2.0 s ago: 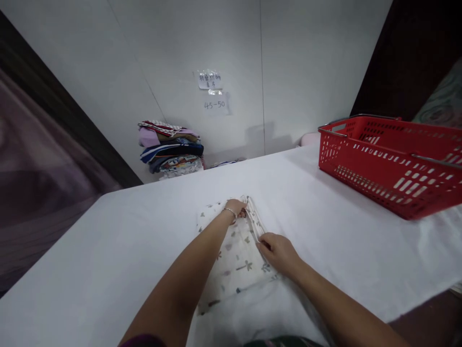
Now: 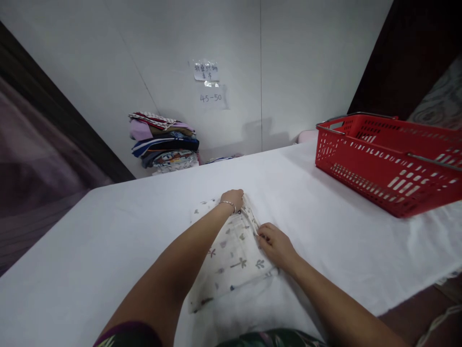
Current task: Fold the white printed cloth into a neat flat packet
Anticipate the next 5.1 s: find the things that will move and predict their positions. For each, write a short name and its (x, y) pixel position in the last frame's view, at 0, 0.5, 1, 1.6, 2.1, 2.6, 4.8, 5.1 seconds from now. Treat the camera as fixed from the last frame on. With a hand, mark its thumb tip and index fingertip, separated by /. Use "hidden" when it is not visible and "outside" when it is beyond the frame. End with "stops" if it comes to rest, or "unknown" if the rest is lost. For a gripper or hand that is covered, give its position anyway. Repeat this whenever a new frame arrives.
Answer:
right hand: (260, 237)/(257, 239) (259, 239)/(255, 241) (258, 240)/(253, 240) (257, 238)/(251, 235) (255, 238)/(249, 231) (251, 212)/(248, 212) (245, 198)/(247, 200) (245, 197)/(247, 201)

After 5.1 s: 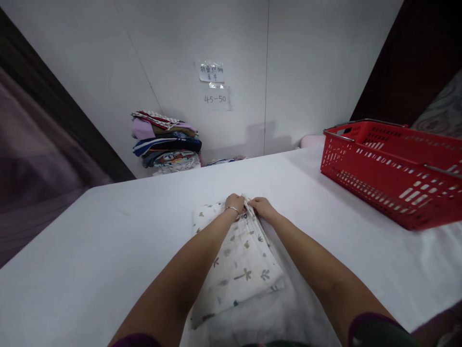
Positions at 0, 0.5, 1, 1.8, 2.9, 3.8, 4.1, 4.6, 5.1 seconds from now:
left hand: (243, 199)/(245, 204) (245, 202)/(247, 204) (246, 202)/(250, 202) (245, 202)/(248, 201) (250, 206)/(254, 196) (228, 289)/(228, 260) (229, 287)/(228, 258) (235, 297)/(237, 267) (234, 301)/(236, 268)
right hand: (248, 203)/(251, 206) (250, 204)/(251, 207) (251, 205)/(252, 205) (277, 269)/(269, 259) (280, 271)/(278, 257) (277, 280)/(274, 271) (277, 276)/(274, 272) (262, 255)/(259, 239) (231, 219)/(240, 202)

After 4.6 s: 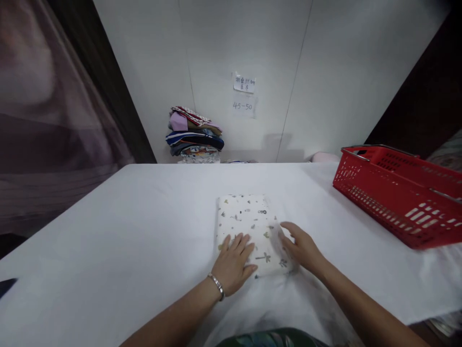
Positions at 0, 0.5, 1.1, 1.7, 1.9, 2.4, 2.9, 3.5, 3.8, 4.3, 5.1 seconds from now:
left hand: (255, 267)/(256, 246) (254, 270)/(256, 247) (240, 209)/(234, 199) (233, 196)/(231, 197) (233, 196)/(231, 199) (227, 198)/(222, 195) (221, 227)/(213, 225) (226, 251)/(217, 236) (230, 258)/(225, 241) (275, 271)/(278, 260) (275, 266)/(277, 260)
right hand: (280, 238)/(277, 227) (251, 209)/(258, 197) unknown

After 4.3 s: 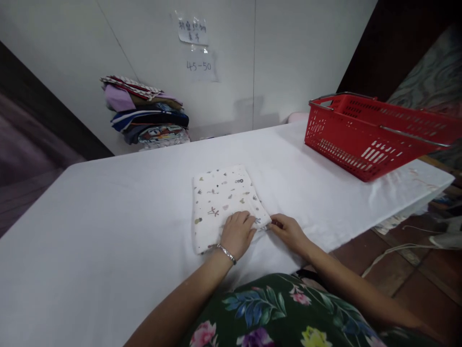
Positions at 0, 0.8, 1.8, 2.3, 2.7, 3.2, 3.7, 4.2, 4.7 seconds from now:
white printed cloth: (227, 206) (227, 206) (226, 206) (226, 207) (226, 207) (226, 207) (226, 207) (226, 207) (216, 206)
left hand: (254, 230)/(256, 220) (253, 226)/(255, 221) (237, 240)/(236, 221) (234, 245)/(231, 223) (224, 216)/(216, 202) (217, 195)/(209, 185) (217, 184)/(208, 176) (196, 197)/(190, 197) (194, 202)/(189, 196)
right hand: (270, 225)/(267, 223) (266, 225)/(265, 221) (267, 218)/(267, 221) (239, 220)/(244, 198) (232, 208)/(239, 187) (225, 190)/(233, 174) (227, 181)/(233, 169) (235, 202)/(238, 185) (238, 207)/(238, 191)

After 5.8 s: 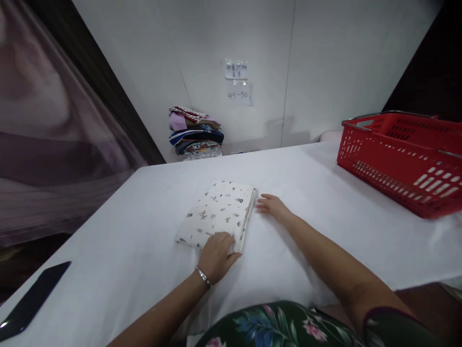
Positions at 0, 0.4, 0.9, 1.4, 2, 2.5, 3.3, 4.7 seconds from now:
left hand: (238, 255)/(235, 246) (233, 253)/(237, 247) (234, 259)/(237, 248) (248, 220)/(241, 215) (238, 213)/(238, 214) stops
right hand: (259, 199)/(261, 195) (253, 186)/(254, 188) (255, 185)/(255, 188) (251, 201)/(253, 203) (246, 210)/(250, 215) (247, 210)/(251, 213) (245, 212)/(248, 215) (249, 213)/(253, 215)

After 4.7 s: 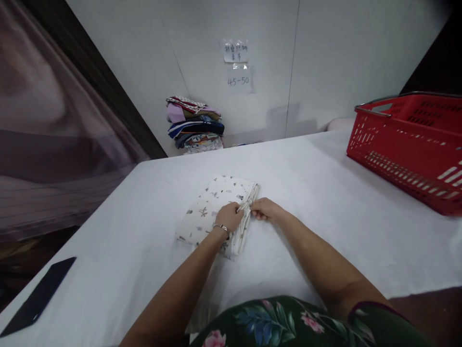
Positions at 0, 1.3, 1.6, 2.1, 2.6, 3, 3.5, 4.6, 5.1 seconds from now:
left hand: (242, 211)/(240, 212) (245, 212)/(243, 209) (245, 213)/(243, 209) (245, 213)/(244, 210) (248, 215)/(243, 210) (245, 217)/(243, 215) (246, 219)/(244, 215) (239, 214)/(241, 218) (239, 215)/(239, 215)
right hand: (250, 209)/(254, 211) (252, 193)/(255, 194) (254, 188)/(256, 192) (256, 190)/(258, 190) (260, 180)/(260, 185) (254, 182)/(256, 183) (251, 178)/(257, 189) (253, 190)/(257, 194) (255, 191)/(260, 195)

